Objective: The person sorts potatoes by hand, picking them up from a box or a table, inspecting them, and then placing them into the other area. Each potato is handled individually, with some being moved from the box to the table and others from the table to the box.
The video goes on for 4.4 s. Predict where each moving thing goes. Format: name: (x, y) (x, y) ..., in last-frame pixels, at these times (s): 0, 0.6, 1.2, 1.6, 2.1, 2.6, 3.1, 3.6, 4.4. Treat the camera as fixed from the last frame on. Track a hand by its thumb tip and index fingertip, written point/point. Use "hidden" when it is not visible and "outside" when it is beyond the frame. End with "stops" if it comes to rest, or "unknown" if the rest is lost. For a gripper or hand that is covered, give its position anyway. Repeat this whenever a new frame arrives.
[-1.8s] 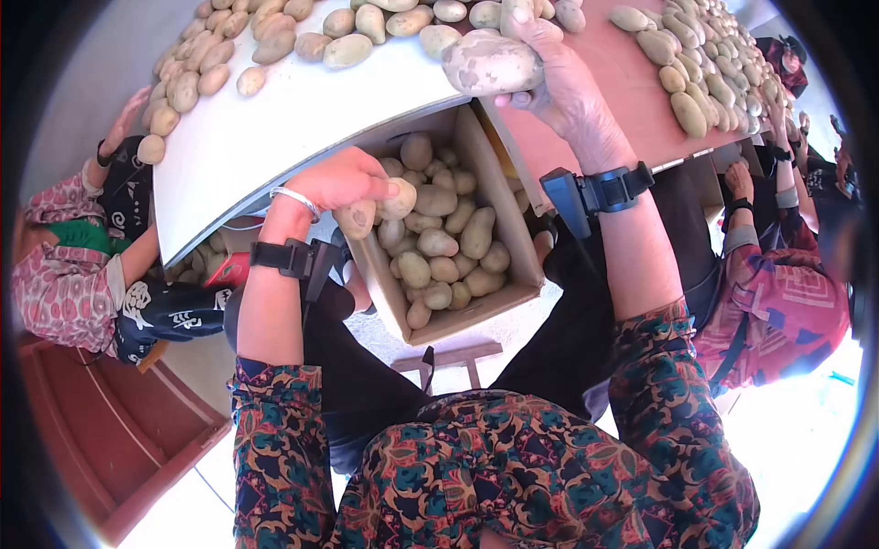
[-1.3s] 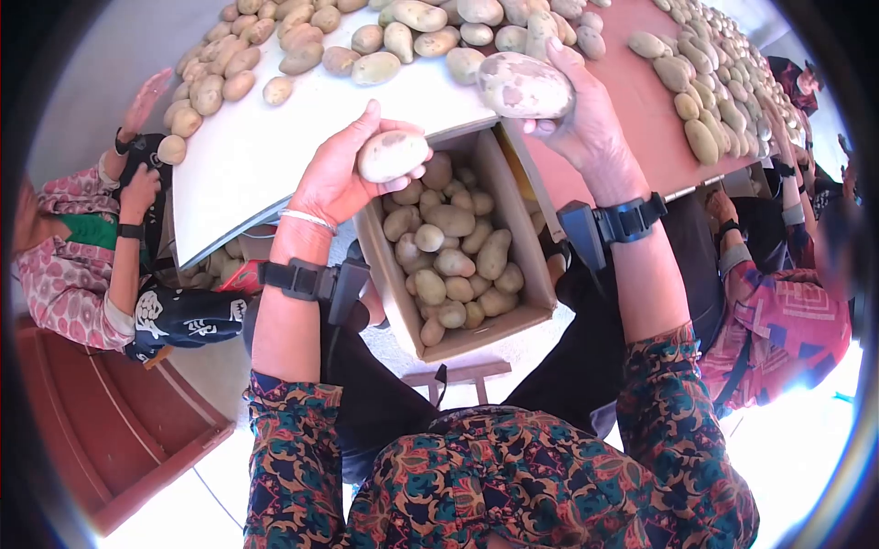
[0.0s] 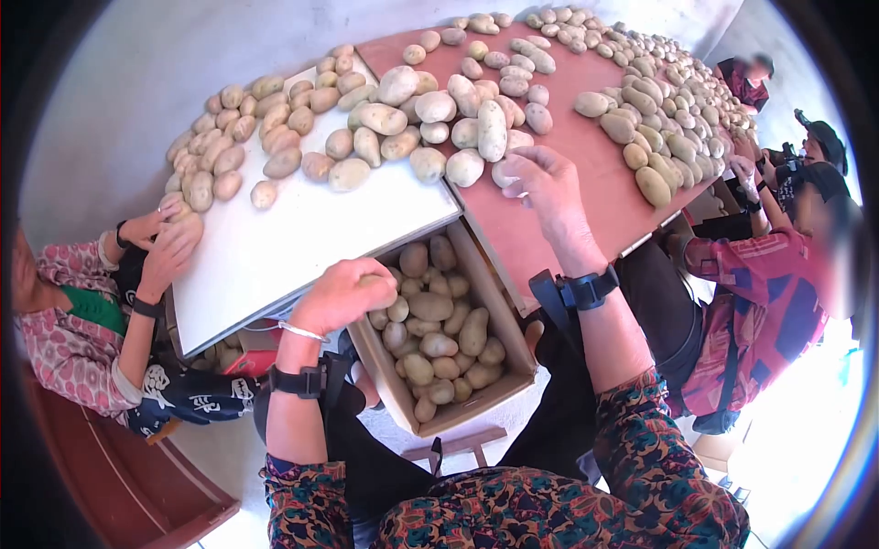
large mottled potato: (508, 174) (511, 175) (511, 175) (510, 174) (509, 173) (507, 171) (443, 225) (429, 281) hidden
long pale potato: (492, 129) (492, 128) (502, 131) (462, 183) (413, 316) stops
left hand: (393, 283)/(392, 282) (378, 298)/(379, 280) unknown
right hand: (512, 157)/(508, 155) (502, 138)/(504, 132) (504, 134)/(510, 125) (464, 165)/(461, 170) (456, 175)/(462, 183) (504, 185)/(519, 161) (443, 239)/(444, 218) (427, 287)/(440, 268) (317, 147)/(325, 146)

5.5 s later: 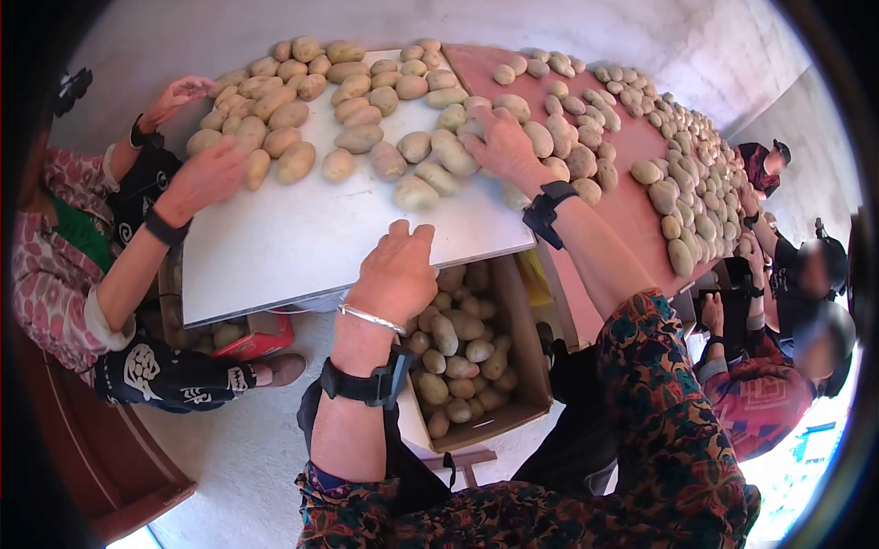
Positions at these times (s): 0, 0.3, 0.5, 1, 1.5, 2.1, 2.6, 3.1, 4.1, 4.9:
large plump pale potato: (474, 135) (471, 152) (488, 147) (534, 200) (578, 215) (576, 217) (570, 236) (569, 242) (603, 241) (610, 230)
yellowish oval potato: (416, 195) (403, 215) (398, 218) (390, 221) (410, 199) (438, 283) (427, 289) stops
yellow potato with pointed knob: (437, 177) (421, 202) stops
large tan oblong potato: (452, 151) (446, 173) (452, 168) (452, 168) (452, 168) (452, 168) (452, 168) (452, 168) (429, 159) (474, 185)
left hand: (428, 272)/(422, 236) (411, 278)/(410, 245) (402, 271)/(397, 247) (418, 236)/(393, 202) (425, 173)/(463, 173) (486, 283)/(477, 278) (403, 213)/(410, 212) (444, 196)/(445, 176) (475, 175)/(464, 158) (498, 169)/(503, 166)
right hand: (466, 141)/(470, 114) (471, 164)/(456, 140) (482, 144)/(480, 123) (575, 175)/(530, 170) (608, 184)/(566, 190) (616, 188)/(582, 189) (598, 194)/(566, 222) (583, 202)/(560, 232) (625, 203)/(589, 223) (636, 197)/(597, 218)

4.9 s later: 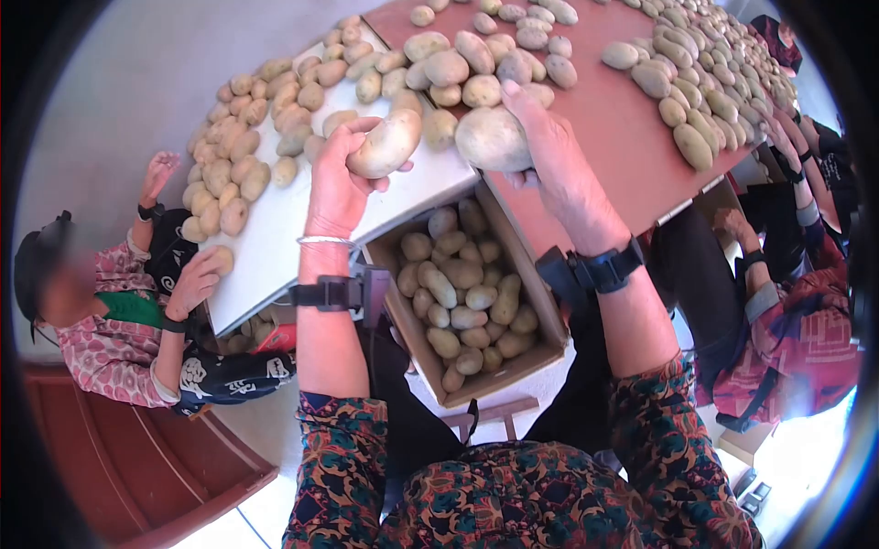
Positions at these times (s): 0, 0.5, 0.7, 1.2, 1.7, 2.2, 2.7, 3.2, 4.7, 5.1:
large plump pale potato: (494, 140) (482, 187) (482, 229) (514, 277) hidden hidden hidden hidden hidden hidden
large tan oblong potato: (386, 143) (442, 254) (472, 296) (460, 273) stops
long brownish potato: (294, 140) (294, 140) (294, 140) (294, 140) (294, 140) (294, 140) (296, 140) (292, 140) (295, 122) (295, 122)
left hand: (354, 132)/(376, 121) (462, 235)/(450, 244) (490, 277)/(480, 276) (440, 258)/(436, 265) (363, 213)/(366, 220) (298, 171)/(298, 164) (297, 154)/(282, 141) (272, 153)/(294, 129) (347, 149)/(345, 129) (358, 137)/(349, 120)
right hand: (512, 85)/(488, 130) (461, 144)/(471, 175) (448, 195)/(468, 197) (487, 272)/(499, 257) (485, 198)/(493, 198) (456, 197)/(468, 201) (444, 194)/(454, 197) (438, 194)/(450, 197) (457, 172)/(464, 175) (454, 173)/(461, 178)

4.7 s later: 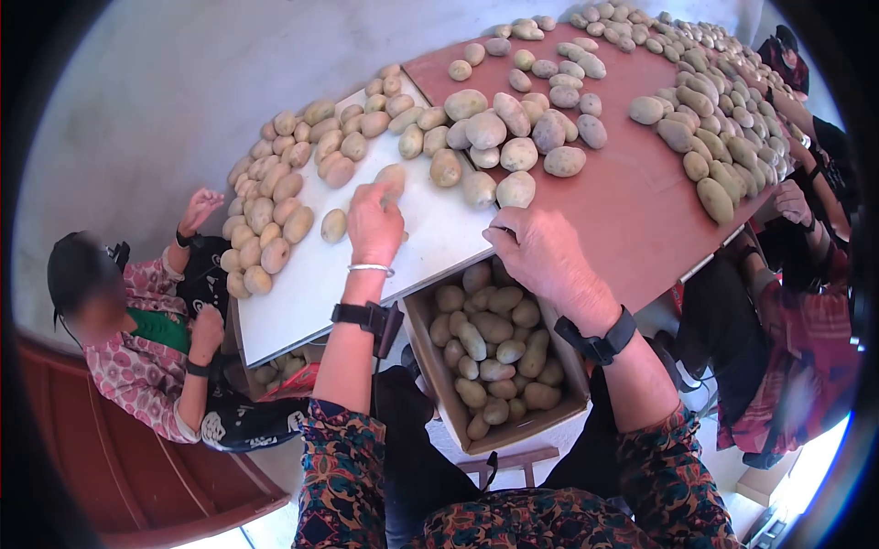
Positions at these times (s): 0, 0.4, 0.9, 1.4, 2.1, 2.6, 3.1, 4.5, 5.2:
yellow potato with pointed knob: (386, 232) (386, 232) (386, 232) (386, 232) (386, 232) (386, 232) (387, 225) (428, 257) (425, 302)
tan oval potato: (390, 181) (397, 192) (407, 207) (417, 224) (446, 256) (483, 325) stops
small pinkish potato: hidden hidden (391, 173) (366, 200) stops
left hand: (391, 204)/(388, 184) (400, 192)/(392, 175) (389, 177)/(376, 161) (381, 223)/(421, 222) (389, 235)/(431, 261) (421, 258)/(425, 282) (392, 238)/(388, 213) (420, 232)/(441, 248) (425, 301)/(422, 298)
right hand: (495, 235)/(501, 237) (492, 236)/(499, 240) (489, 231)/(496, 234) (467, 237)/(470, 214) (426, 268)/(421, 244) (450, 237)/(473, 253) (462, 236)/(468, 235) (437, 242)/(449, 254) (477, 215)/(485, 222)

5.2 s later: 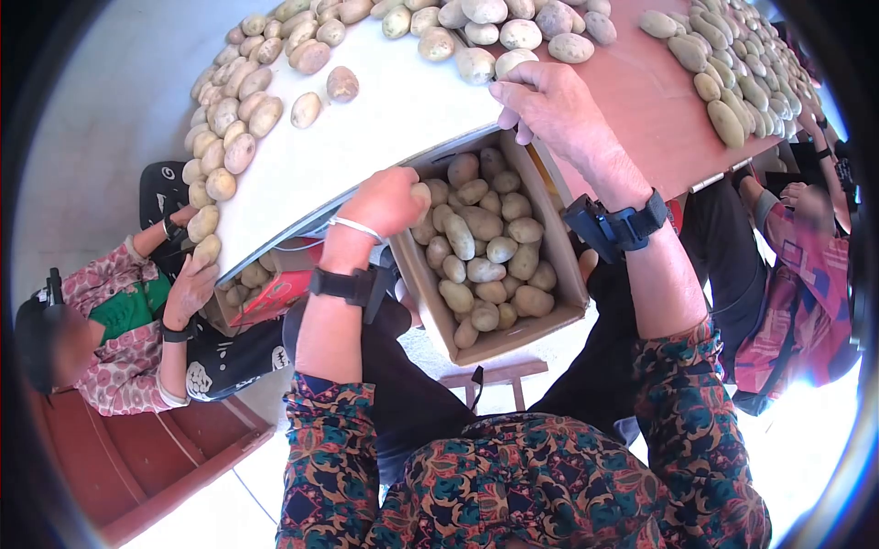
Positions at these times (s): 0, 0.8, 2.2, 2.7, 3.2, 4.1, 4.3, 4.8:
greenish pale potato: (475, 65) (475, 65) (423, 93) (424, 115) (416, 99) (428, 195) (435, 186) (435, 186)
pale rounded potato: (516, 65) (514, 69) hidden (456, 107) (466, 112) (508, 124) (503, 115) (460, 167)
left hand: (418, 195)/(412, 192) (450, 150)/(444, 156) (405, 118)/(380, 88) (386, 112)/(381, 110) (378, 95)/(390, 81) (405, 175)/(406, 169) (385, 150)/(389, 143) (342, 124)/(353, 119)
right hand: (496, 89)/(500, 100) (515, 56)/(512, 59) (424, 116)/(417, 75) (422, 123)/(413, 93) (425, 89)/(412, 77) (468, 99)/(465, 110) (477, 99)/(459, 100) (429, 184)/(432, 167)

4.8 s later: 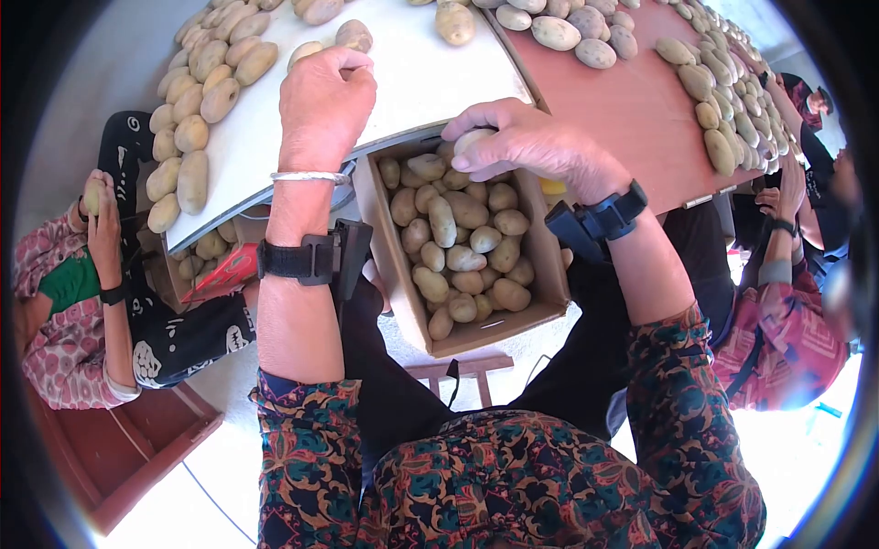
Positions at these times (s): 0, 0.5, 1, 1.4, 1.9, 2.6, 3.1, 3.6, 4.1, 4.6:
yellow-tan oblong potato: (455, 23) (455, 23) (446, 17) (456, 58) (480, 233) hidden hidden hidden hidden hidden
round pinkish-grey potato: outside outside outside outside outside outside outside (382, 14) stops
left hand: (361, 74)/(371, 72) (347, 60)/(350, 57) (350, 55)/(353, 52) (331, 54)/(340, 52) (322, 48)/(331, 55) (351, 55)/(352, 53) (401, 90)/(390, 76) (417, 116)/(413, 81) (419, 122)/(415, 96) (425, 121)/(421, 98)
right hand: (458, 156)/(450, 140) (487, 78)/(486, 76) (438, 33)/(444, 13) (456, 38)/(458, 45) (477, 229)/(473, 216) (568, 20)/(584, 2) (510, 33)/outside (547, 53)/(535, 12) outside outside

